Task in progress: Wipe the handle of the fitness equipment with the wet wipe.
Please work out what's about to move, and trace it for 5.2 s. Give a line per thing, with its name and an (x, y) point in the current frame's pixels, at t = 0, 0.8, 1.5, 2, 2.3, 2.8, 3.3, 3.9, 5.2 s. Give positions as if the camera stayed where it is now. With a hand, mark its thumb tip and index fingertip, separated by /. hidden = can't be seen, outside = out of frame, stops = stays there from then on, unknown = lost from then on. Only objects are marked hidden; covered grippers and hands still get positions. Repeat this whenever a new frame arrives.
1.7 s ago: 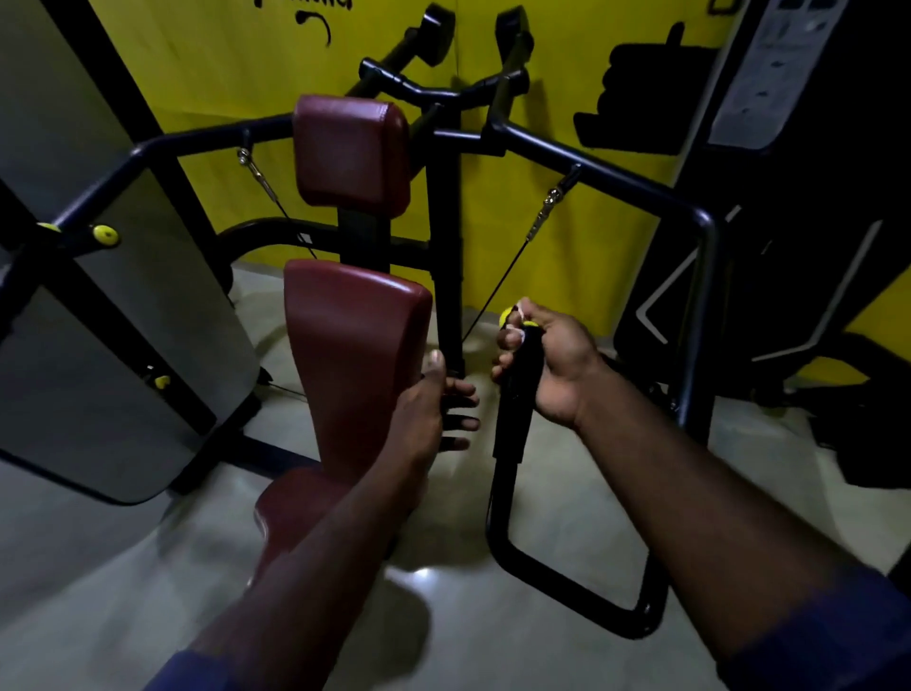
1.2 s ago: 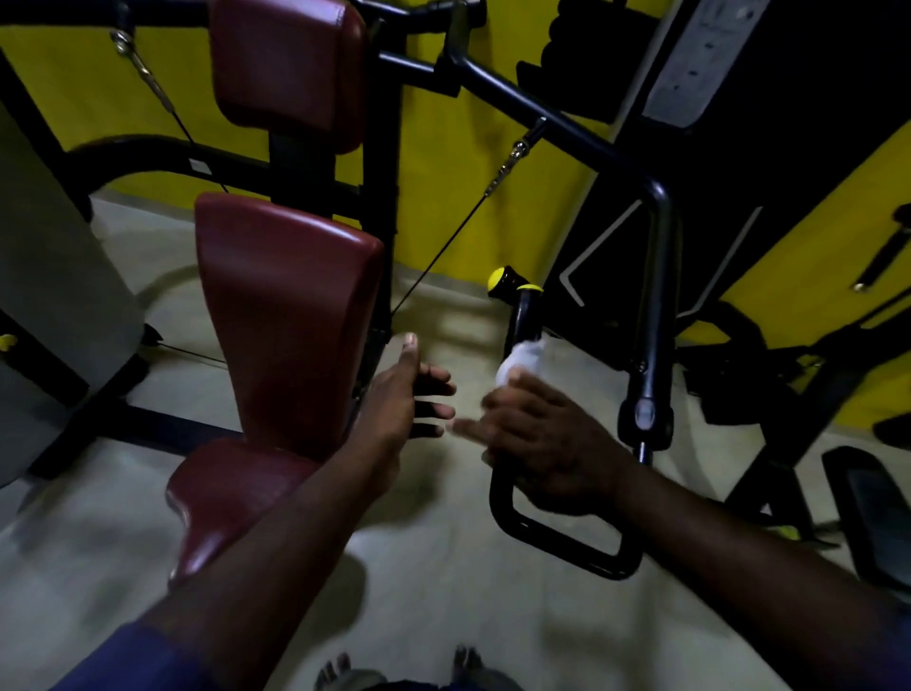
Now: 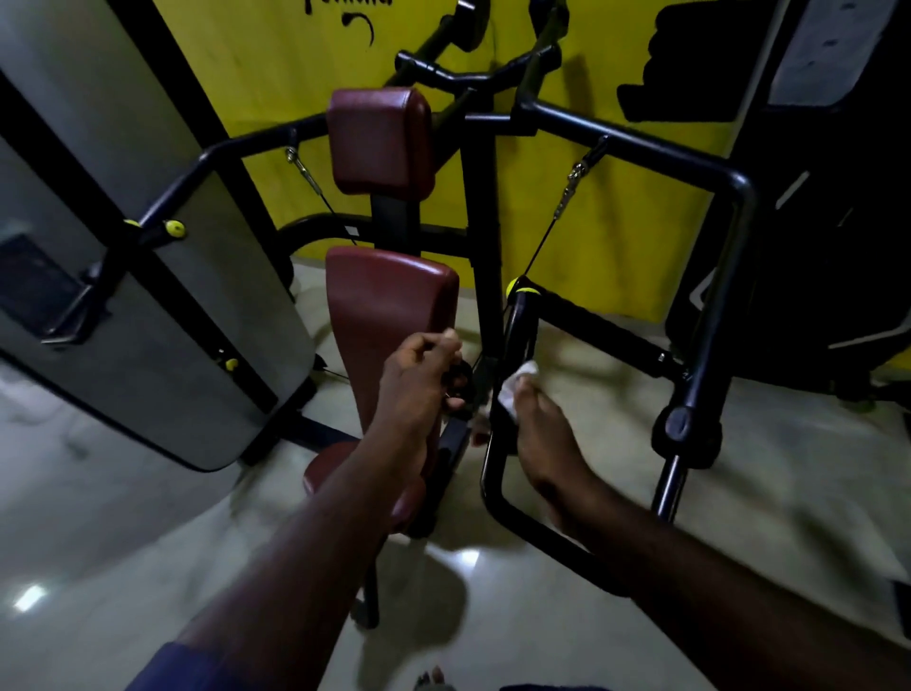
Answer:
white wet wipe: (517, 386) (529, 296) (526, 291) (486, 469) (482, 443) (500, 440) (510, 447) (494, 433) (496, 460)
left hand: (454, 334)/(462, 348) (433, 315)/(446, 335) (468, 302)/(470, 314) (539, 315)/(545, 300) (559, 305)/(554, 320) (571, 320)/(544, 333) (564, 320)/(548, 329) stops
right hand: (523, 360)/(483, 395) (488, 289)/(514, 306) (537, 249)/(504, 287) (465, 424)/(487, 453) (429, 433)/(499, 431) (482, 432)/(499, 447) (495, 425)/(510, 414) (485, 440)/(486, 420) (487, 455)/(492, 470)

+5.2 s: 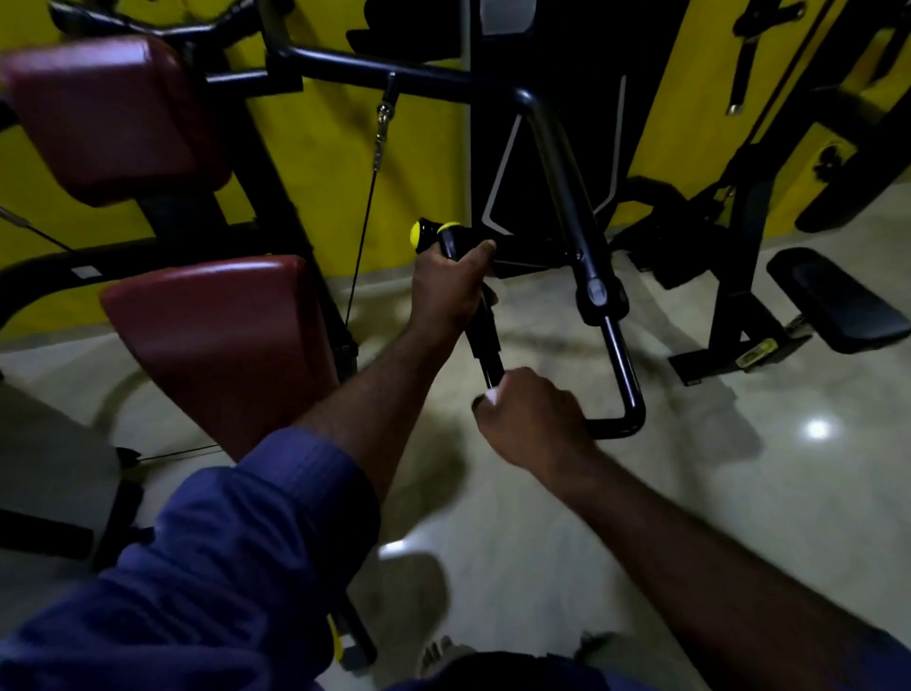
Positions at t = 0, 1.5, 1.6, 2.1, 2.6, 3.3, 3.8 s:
white wet wipe: (492, 395) hidden hidden (561, 437) (506, 416) (434, 151) hidden
left hand: (487, 245)/(478, 256) (487, 349)/(488, 376) (492, 346)/(485, 374) (506, 462)/(494, 489) (449, 446)/(461, 444) (457, 199)/(463, 241) (456, 245)/(438, 259)
right hand: (480, 396)/(495, 405) (614, 377)/(619, 387) (610, 331)/(617, 344) (545, 461)/(543, 443) (453, 385)/(491, 390) (448, 181)/(421, 183) (419, 246)/(416, 244)

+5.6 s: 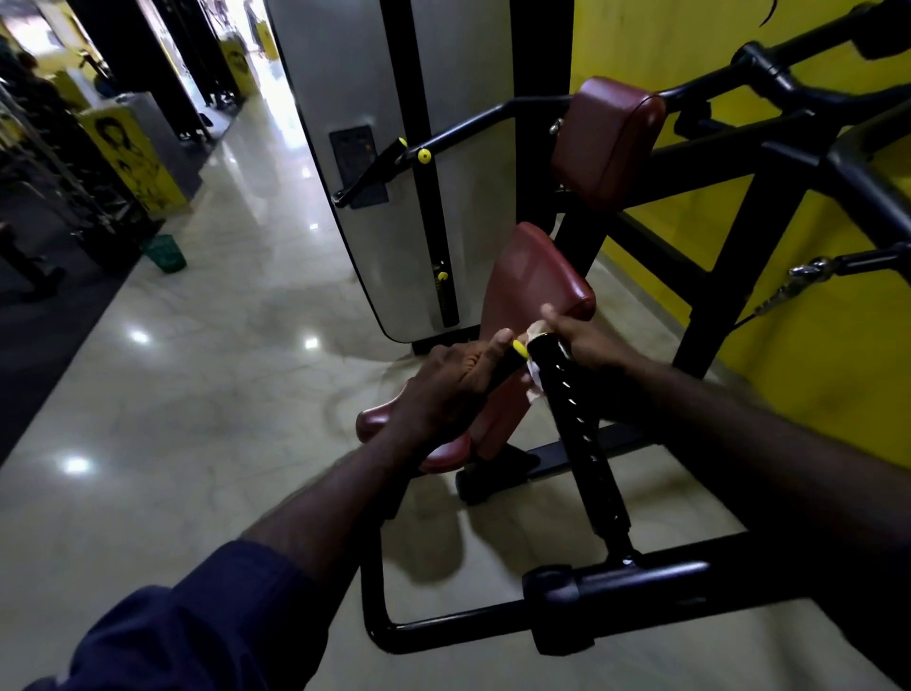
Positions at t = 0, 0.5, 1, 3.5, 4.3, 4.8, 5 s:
white wet wipe: (535, 356) (544, 375) (562, 434) (536, 366) (515, 387) (607, 484) (614, 469)
right hand: (532, 310)/(526, 366) (522, 361)/(520, 393) (547, 435)/(571, 467) (565, 452)/(556, 447) (549, 329)/(534, 362) (582, 512)/(616, 484) (578, 502)/(612, 479)

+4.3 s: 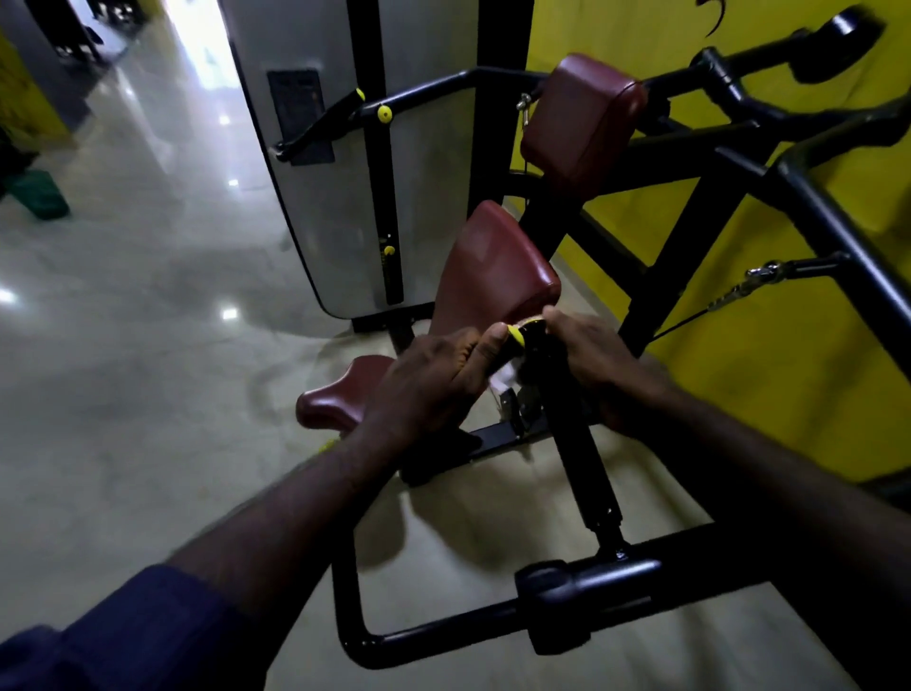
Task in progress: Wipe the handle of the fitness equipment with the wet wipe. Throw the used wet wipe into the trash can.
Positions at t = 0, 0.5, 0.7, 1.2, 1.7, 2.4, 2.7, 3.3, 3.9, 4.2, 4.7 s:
white wet wipe: (505, 376) (595, 476) (602, 461) (555, 415) (511, 373) outside outside outside outside outside outside
left hand: (504, 326)/(488, 363) (488, 328)/(498, 346) (485, 348)/(504, 346) unknown
right hand: (543, 316)/(528, 350) (569, 504)/(602, 476) (564, 494)/(598, 471) unknown

